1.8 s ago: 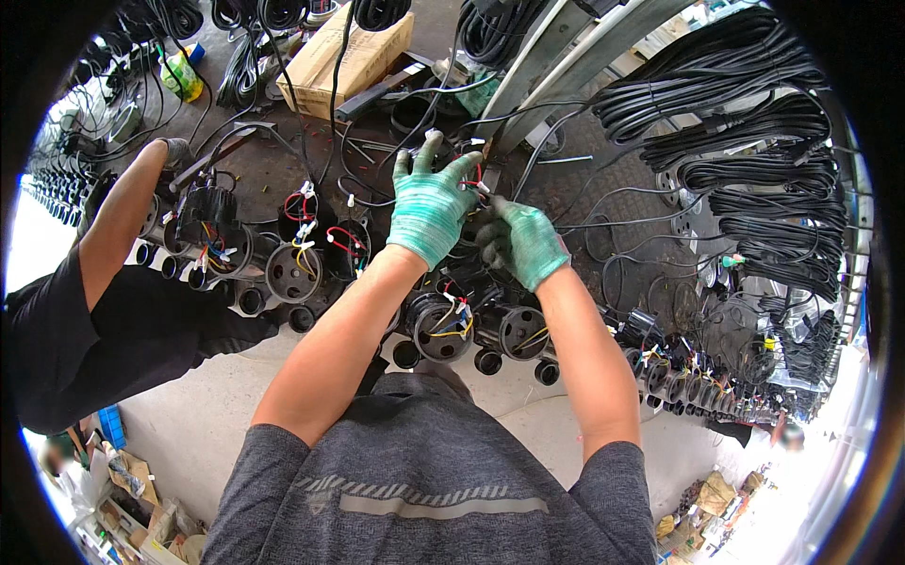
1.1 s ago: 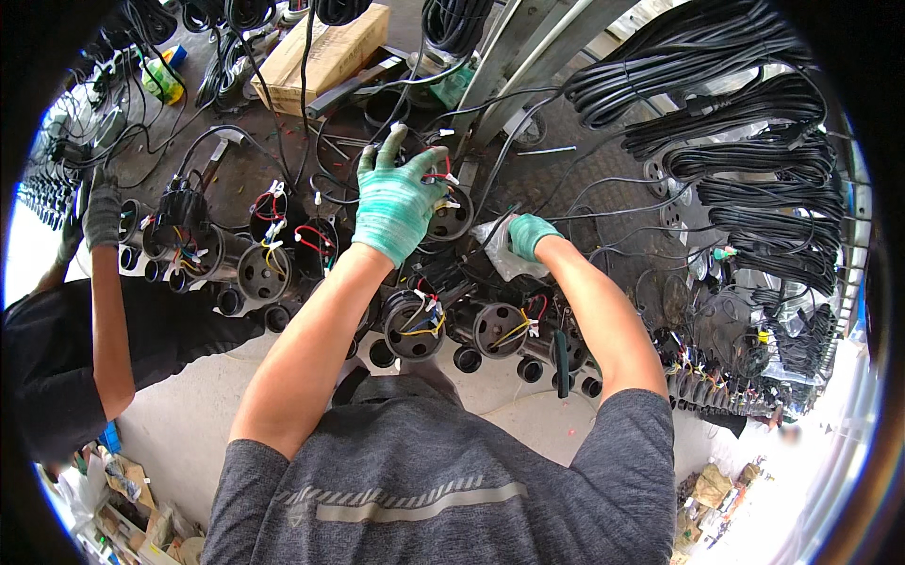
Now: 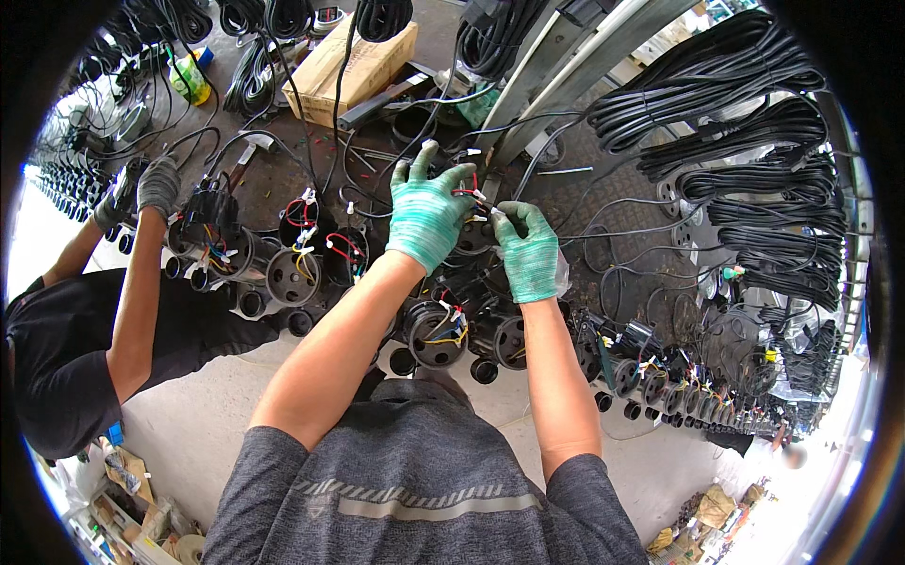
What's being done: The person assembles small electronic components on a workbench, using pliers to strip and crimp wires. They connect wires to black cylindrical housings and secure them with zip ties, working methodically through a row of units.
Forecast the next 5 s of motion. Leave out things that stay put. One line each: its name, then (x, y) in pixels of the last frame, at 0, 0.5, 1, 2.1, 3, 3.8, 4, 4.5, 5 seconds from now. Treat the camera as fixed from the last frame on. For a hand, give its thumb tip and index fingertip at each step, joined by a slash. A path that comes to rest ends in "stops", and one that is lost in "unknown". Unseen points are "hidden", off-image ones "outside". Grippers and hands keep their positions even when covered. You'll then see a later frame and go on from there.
green-handled crimping pliers: (601, 353) (601, 353) (584, 356) (493, 238) (506, 261) (584, 346) (582, 353) (611, 358) (611, 358)
left hand: (464, 215)/(474, 200) (466, 216)/(474, 207) (465, 214)/(473, 204) (458, 210)/(473, 197) (466, 221)/(479, 205) (466, 215)/(473, 207) (463, 218)/(466, 213) (456, 230)/(467, 218) (470, 215)/(468, 192)
right hand: (494, 217)/(496, 210) (480, 210)/(482, 211) (567, 353)/(602, 312) (489, 270)/(501, 212) (496, 294)/(517, 224) (573, 357)/(606, 315) (572, 364)/(599, 332) (469, 207)/(473, 211) (476, 192)/(482, 191)

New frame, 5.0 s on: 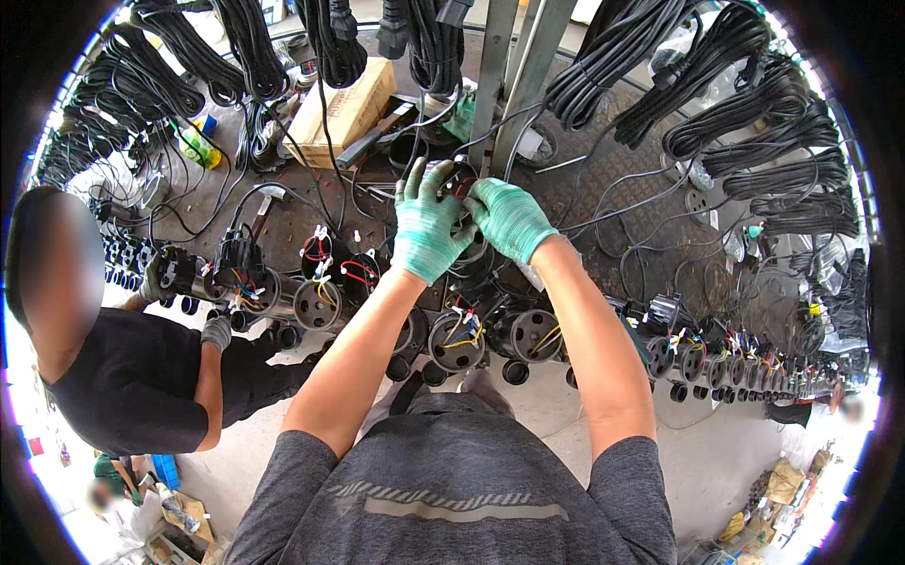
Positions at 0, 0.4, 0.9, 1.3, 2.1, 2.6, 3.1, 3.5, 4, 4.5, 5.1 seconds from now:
black cylindrical housing with wires: (454, 181) (451, 178) (445, 181) (447, 180) (461, 178) (466, 181) (469, 181) (477, 186) stops
left hand: (468, 224)/(462, 202) (454, 207)/(459, 195) (438, 209)/(453, 192) (444, 209)/(458, 194) (459, 220)/(461, 211) (469, 219)/(478, 203) (475, 224)/(472, 178) (477, 229)/(485, 204) (476, 224)/(464, 164) (475, 227)/(474, 178) (476, 228)/(481, 209)
right hand: (468, 201)/(475, 199) (466, 204)/(471, 196) (466, 220)/(462, 204) (446, 214)/(452, 207) (487, 228)/(479, 215) (493, 221)/(488, 209) (491, 215)/(493, 211) (496, 219)/(491, 214) (501, 230)/(488, 215) stops

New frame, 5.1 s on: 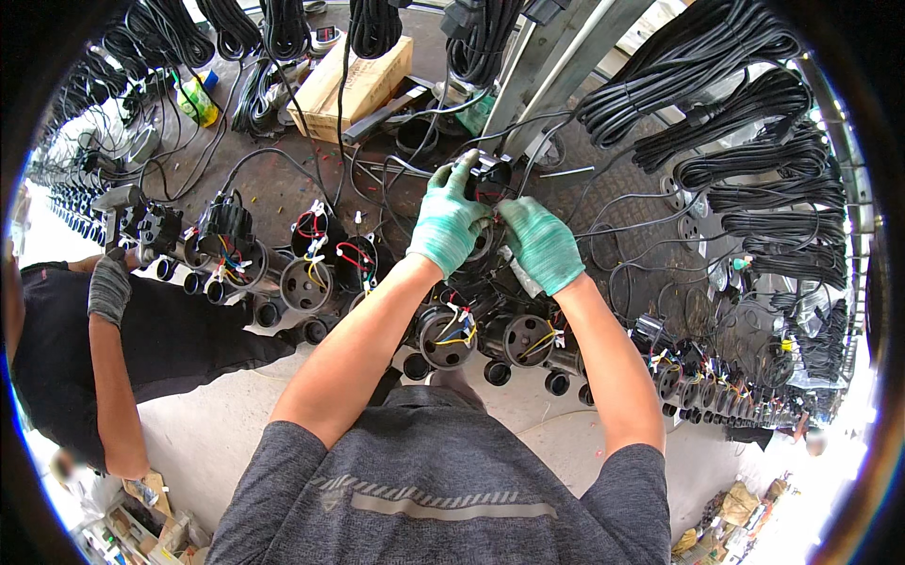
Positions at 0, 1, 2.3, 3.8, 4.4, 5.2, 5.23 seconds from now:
green-handled crimping pliers: (622, 352) (622, 352) (622, 352) (531, 256) (515, 249) (542, 234) (548, 236)
left hand: (479, 224)/(487, 206) (483, 226)/(493, 203) (476, 213)/(491, 163) (481, 223)/(488, 206) (471, 221)/(483, 205) stops
right hand: (510, 226)/(502, 213) (536, 270)/(533, 261) (501, 219)/(502, 207) (528, 280)/(541, 229) (510, 272)/(520, 220) (533, 247)/(527, 186) (536, 246)/(535, 186)

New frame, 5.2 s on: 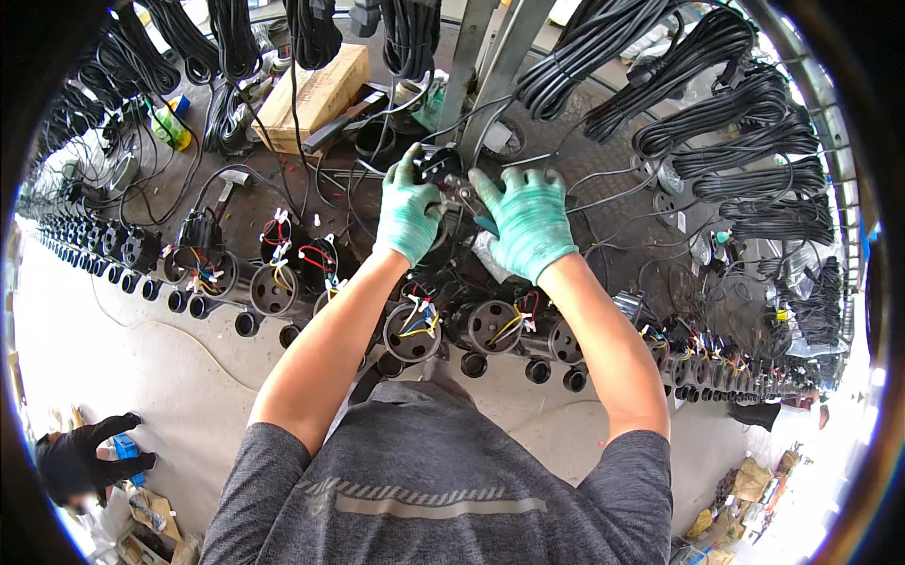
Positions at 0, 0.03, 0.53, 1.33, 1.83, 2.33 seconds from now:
green-handled crimping pliers: (475, 209) (480, 210) (522, 248) hidden hidden hidden
clear plastic bag of connectors: (489, 254) (489, 254) (489, 254) (488, 248) (555, 245) (621, 203)
black cylindrical housing with wires: (438, 167) (440, 167) (425, 171) (427, 180) (425, 183) (419, 183)
left hand: (437, 207)/(441, 192) (437, 206)/(441, 193) (430, 192)/(426, 182) (428, 191)/(421, 185) (423, 194)/(415, 189) (433, 204)/(434, 194)
right hand: (493, 233)/(481, 174) (496, 232)/(489, 172) (534, 272)/(529, 243) (506, 276)/(500, 247) (576, 238)/(559, 227) (627, 186)/(628, 186)

